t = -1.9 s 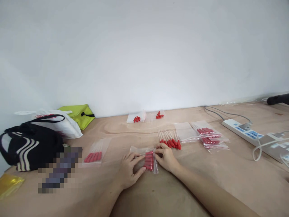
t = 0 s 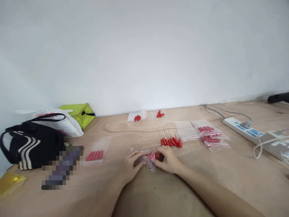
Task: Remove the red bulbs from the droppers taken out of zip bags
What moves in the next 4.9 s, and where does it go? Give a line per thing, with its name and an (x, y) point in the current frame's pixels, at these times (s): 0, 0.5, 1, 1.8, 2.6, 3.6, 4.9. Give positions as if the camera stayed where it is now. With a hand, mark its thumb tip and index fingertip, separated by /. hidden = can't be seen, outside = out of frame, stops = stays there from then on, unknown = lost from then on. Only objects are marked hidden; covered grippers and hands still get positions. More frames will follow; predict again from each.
bunch of red-bulb droppers: (152, 157) (156, 155) (177, 142) (155, 137) (154, 138) (157, 139) (157, 139)
pair of red-bulb droppers: (146, 155) (146, 155) (146, 155) (146, 155) (146, 155) (146, 155) (156, 161)
left hand: (144, 162)/(146, 154) (143, 162)/(145, 154) (142, 166)/(144, 155) (157, 131)/(157, 132) (156, 133)/(153, 135) (145, 143)/(146, 143) (144, 168)/(149, 156)
right hand: (155, 161)/(154, 158) (158, 160)/(157, 155) (183, 143)/(184, 142) (174, 160)/(170, 153) (174, 158)/(171, 154) (173, 160)/(169, 156) (161, 165)/(158, 164)

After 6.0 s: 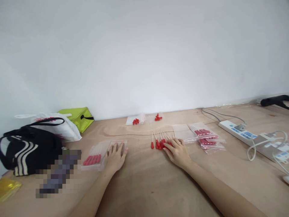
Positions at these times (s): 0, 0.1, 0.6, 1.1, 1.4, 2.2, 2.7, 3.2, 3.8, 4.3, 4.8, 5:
clear zip bag: (95, 155) (95, 155) (97, 150) (132, 145) (147, 167) (149, 170) (148, 168) (148, 168) (148, 170) (147, 173) stops
bunch of red-bulb droppers: (89, 159) (89, 159) (110, 164) (131, 169) (144, 172) (153, 175) (153, 174) hidden hidden hidden (153, 176) (153, 176)
pair of red-bulb droppers: (98, 157) (98, 157) (118, 162) (139, 166) (151, 168) (154, 167) (151, 165) hidden hidden hidden hidden hidden
left hand: (125, 149)/(122, 143) (117, 147)/(114, 142) (98, 153)/(97, 156) (130, 148)/(130, 149) (144, 153)/(143, 155) (158, 184)/(155, 160) (156, 182)/(153, 157) (154, 173)/(153, 157) (155, 165)/(159, 157) (157, 163)/(159, 164) (156, 164)/(159, 166) (157, 165)/(157, 168)
right hand: (166, 149)/(163, 146) (168, 154)/(165, 152) (170, 161)/(166, 160) (170, 160)/(166, 160) (170, 161)/(166, 161) (163, 160)/(161, 157) (161, 166)/(163, 169) (159, 168)/(161, 172) (160, 166)/(162, 172) (161, 167)/(160, 169) (161, 167)/(162, 171) (159, 168)/(162, 173)

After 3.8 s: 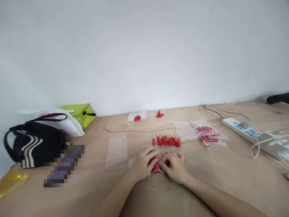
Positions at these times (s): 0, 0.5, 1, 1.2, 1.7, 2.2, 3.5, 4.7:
bunch of red-bulb droppers: hidden hidden (154, 171) (154, 171) (154, 169) (154, 163) (174, 135) (152, 140)
left hand: (156, 160)/(160, 152) (158, 158)/(160, 159) (157, 159)/(159, 161) (157, 161)/(157, 163) (149, 175)/(150, 155) (148, 167)/(152, 155) (140, 168)/(144, 158) (148, 138)/(147, 134)
right hand: (161, 161)/(163, 167) (162, 162)/(161, 164) (161, 162)/(163, 166) (160, 163)/(163, 168) (167, 164)/(159, 165) (158, 170)/(156, 159) (181, 134)/(180, 132) (161, 157)/(162, 160)

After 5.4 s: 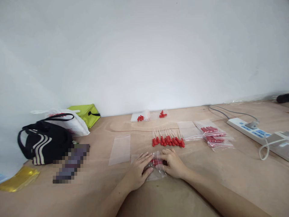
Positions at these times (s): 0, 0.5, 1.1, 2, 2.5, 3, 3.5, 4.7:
clear zip bag: (150, 166) (152, 166) (150, 164) (135, 151) (121, 148) stops
clear zip bag: (207, 128) (207, 128) (207, 128) (207, 128) (207, 127) (207, 127) (174, 120) (152, 165)
pair of red-bulb droppers: (155, 162) (161, 162) (175, 141) (164, 138) (163, 138) (163, 138) (163, 138) hidden
bunch of red-bulb droppers: hidden hidden hidden hidden hidden (206, 129) (173, 125) (156, 171)
pair of red-bulb droppers: hidden hidden hidden hidden hidden (213, 126) (179, 118) hidden
left hand: (152, 169)/(155, 156) (154, 171)/(158, 158) (152, 168)/(154, 156) (127, 149)/(126, 153) (126, 153)/(124, 145) (122, 149)/(121, 144) (126, 150)/(125, 142) (159, 161)/(165, 160)
right hand: (157, 167)/(158, 163) (164, 164)/(164, 163) (181, 137)/(180, 135) (163, 142)/(161, 138) (194, 123)/(195, 123) (209, 128)/(215, 132) (184, 120)/(187, 122) (159, 164)/(164, 151)

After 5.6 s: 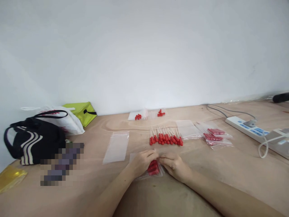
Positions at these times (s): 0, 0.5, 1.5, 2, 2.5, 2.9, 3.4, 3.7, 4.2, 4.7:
bunch of red-bulb droppers: (153, 170) (152, 170) (153, 162) (154, 163) (163, 158) (170, 154) (152, 153) (144, 149) (147, 139) (146, 141)
pair of red-bulb droppers: hidden hidden (154, 170) (153, 163) stops
right hand: (161, 163)/(154, 165) (163, 162)/(161, 168) (159, 168)/(157, 163) (162, 175)/(161, 165) (167, 167)/(166, 157) (172, 152)/(174, 148) (157, 164)/(150, 163) (160, 165)/(153, 158) (168, 158)/(164, 159) (167, 159)/(164, 161)

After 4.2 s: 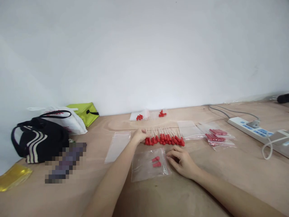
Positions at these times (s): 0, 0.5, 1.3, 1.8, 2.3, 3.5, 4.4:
clear zip bag: (150, 165) (150, 165) (153, 163) (151, 164) (153, 164) (150, 168) (128, 153)
pair of red-bulb droppers: (154, 162) (154, 162) (154, 162) (157, 165) (170, 152) (155, 139) (156, 138)
left hand: (153, 136)/(147, 133) (151, 138)/(144, 136) (149, 157)/(151, 152) (153, 173)/(155, 156) (152, 173)/(155, 157) unknown
right hand: (170, 158)/(166, 159) (168, 159)/(166, 161) (167, 160)/(164, 159) (160, 170)/(162, 164) (174, 153)/(173, 150) (160, 142)/(157, 138) (192, 140)/(191, 137)

